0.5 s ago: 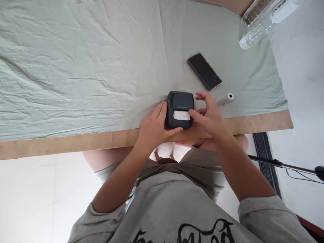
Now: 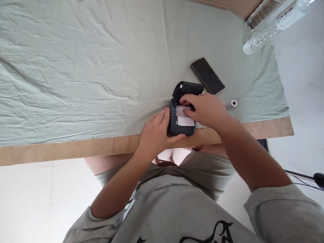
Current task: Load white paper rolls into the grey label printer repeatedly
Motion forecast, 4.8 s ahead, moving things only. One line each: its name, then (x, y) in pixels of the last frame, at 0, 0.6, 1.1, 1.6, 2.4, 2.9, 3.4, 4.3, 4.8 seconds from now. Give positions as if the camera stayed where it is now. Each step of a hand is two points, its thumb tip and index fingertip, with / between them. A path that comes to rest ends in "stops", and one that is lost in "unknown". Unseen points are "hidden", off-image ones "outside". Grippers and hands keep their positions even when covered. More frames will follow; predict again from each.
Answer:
grey label printer: (182, 117) (184, 116) (184, 116) (184, 115) (182, 118) (186, 118) (188, 116) (182, 122) (188, 115)
thin white paper roll with wide black core: (183, 111) (221, 105) (210, 103) stops
white paper roll with narrow core: (231, 105) (231, 105) (231, 105) (229, 103) (184, 105) (188, 116) (186, 123) stops
left hand: (182, 134)/(170, 108) (185, 134)/(169, 107) (182, 132)/(170, 106) (181, 131)/(170, 106) (181, 131)/(170, 107) (180, 88)/(178, 76) (208, 64)/(202, 83) (202, 94)/(193, 105) (186, 90)/(192, 88)
right hand: (187, 108)/(182, 105) (209, 104)/(215, 106) (222, 106)/(234, 91) (223, 105)/(226, 98) (188, 108)/(184, 109) (190, 126)/(185, 131) (185, 127)/(183, 131) (200, 121)/(201, 125) (200, 120)/(201, 122)

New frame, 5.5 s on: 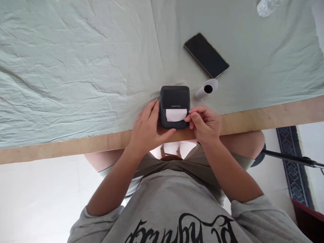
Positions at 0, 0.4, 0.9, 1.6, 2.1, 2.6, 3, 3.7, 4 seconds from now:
white paper roll with narrow core: (176, 115) (176, 115) (176, 115) (176, 115) (177, 104) (237, 84) (243, 88) (235, 86) (235, 86)
left hand: (174, 128)/(163, 100) (176, 131)/(161, 100) (176, 129)/(164, 101) (171, 123)/(161, 101) (172, 123)/(160, 101) (156, 122)/(160, 102) (158, 120)/(160, 101) stops
right hand: (191, 111)/(188, 114) (181, 115)/(188, 103) (185, 118)/(189, 101) (187, 93)/(186, 86) (180, 103)/(173, 96) (245, 79)/(235, 75) (229, 86)/(238, 86) (198, 96)/(201, 87) (196, 99)/(196, 88)

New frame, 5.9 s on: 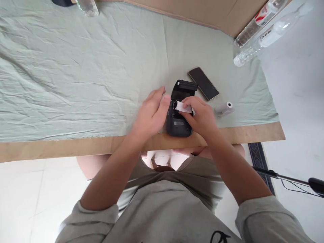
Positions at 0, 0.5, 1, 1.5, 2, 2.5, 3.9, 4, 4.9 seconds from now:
thin white paper roll with wide black core: (183, 107) (181, 109) (183, 115) (185, 122) (185, 122) (185, 122) (185, 122) (183, 113) (211, 105)
left hand: (168, 94)/(169, 91) (192, 77)/(183, 85) (199, 83)/(194, 89) (200, 93)/(192, 104) (195, 85)/(192, 94) (181, 139)/(169, 108) (179, 133)/(168, 111) (178, 133)/(169, 110) (176, 126)/(168, 111)
right hand: (183, 110)/(183, 110) (183, 110)/(181, 112) (185, 123)/(182, 126) (196, 121)/(192, 126) (196, 118)/(198, 122) (193, 122)/(189, 108) (188, 105)/(189, 105) (182, 110)/(184, 107) (199, 106)/(206, 106)

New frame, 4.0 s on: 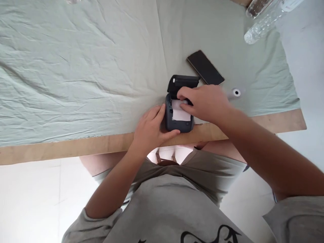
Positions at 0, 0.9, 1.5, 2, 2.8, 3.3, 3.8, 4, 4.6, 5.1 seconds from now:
thin white paper roll with wide black core: (180, 107) (213, 94) (206, 94) stops
white paper roll with narrow core: (235, 93) (235, 93) (235, 93) (237, 92) (182, 100) (177, 108) (181, 111) (181, 118) (185, 116) (185, 116)
left hand: (177, 128)/(166, 104) (173, 122)/(165, 104) (172, 121)/(167, 103) (171, 120)/(165, 103) (171, 122)/(166, 105) (165, 91)/(165, 87) (194, 67)/(194, 79) (195, 77)/(193, 86) (196, 86)/(186, 95) (177, 103)/(171, 91)
right hand: (181, 102)/(183, 99) (200, 96)/(208, 95) (225, 95)/(236, 79) (225, 96)/(235, 86) (186, 104)/(178, 101) (183, 108)/(176, 108) (184, 119)/(182, 120) (183, 120)/(183, 121) (192, 114)/(196, 116) (199, 110)/(196, 118)

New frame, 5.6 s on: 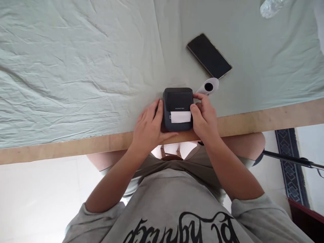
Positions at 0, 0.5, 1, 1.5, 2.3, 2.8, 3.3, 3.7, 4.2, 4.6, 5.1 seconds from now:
thin white paper roll with wide black core: (207, 88) (207, 88) (207, 88) (207, 88) (207, 88) (207, 88) (206, 89) (207, 89) (204, 89) (206, 88) (183, 96)
white paper roll with narrow core: (180, 117) (180, 117) (180, 117) (178, 105) (241, 95) (235, 89) stops
left hand: (176, 131)/(164, 100) (177, 130)/(165, 103) (171, 122)/(164, 104) (171, 122)/(164, 106) (168, 123)/(164, 106) stops
right hand: (191, 104)/(190, 98) (189, 102)/(190, 98) (190, 100)/(196, 81) (182, 104)/(177, 98) (225, 96)/(231, 95) (226, 97)/(248, 76) (199, 94)/(206, 69) (197, 94)/(207, 73) (200, 94)/(209, 77) (203, 90)/(204, 86) (185, 103)/(186, 100)

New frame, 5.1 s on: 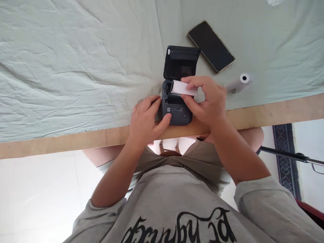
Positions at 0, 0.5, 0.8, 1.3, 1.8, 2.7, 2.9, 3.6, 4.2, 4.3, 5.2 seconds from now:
grey label printer: (177, 104) (178, 104) (178, 104) (178, 102) (178, 102) (180, 110) (180, 104) (179, 103) (179, 103) (178, 103) (176, 105)
thin white paper roll with wide black core: (184, 88) (182, 87) (181, 89) (179, 99) (177, 109) (179, 111) (179, 111) (179, 111) (179, 111) (179, 111) (182, 95)
left hand: (168, 114)/(165, 101) (169, 114)/(165, 102) (169, 113)/(164, 101) (164, 75)/(158, 54) (205, 15)/(203, 44) (204, 76)/(194, 88) (198, 57)/(196, 75) (179, 128)/(165, 93) (175, 119)/(165, 95) (173, 116)/(162, 93) (164, 116)/(162, 95)
right hand: (186, 96)/(187, 92) (180, 93)/(180, 88) (183, 90)/(182, 92) (181, 112)/(181, 116) (178, 113)/(179, 117) (205, 102)/(194, 114) (203, 102)/(193, 114) (190, 105)/(192, 93) (188, 105)/(192, 92) (188, 104)/(193, 91) (187, 100)/(181, 88)

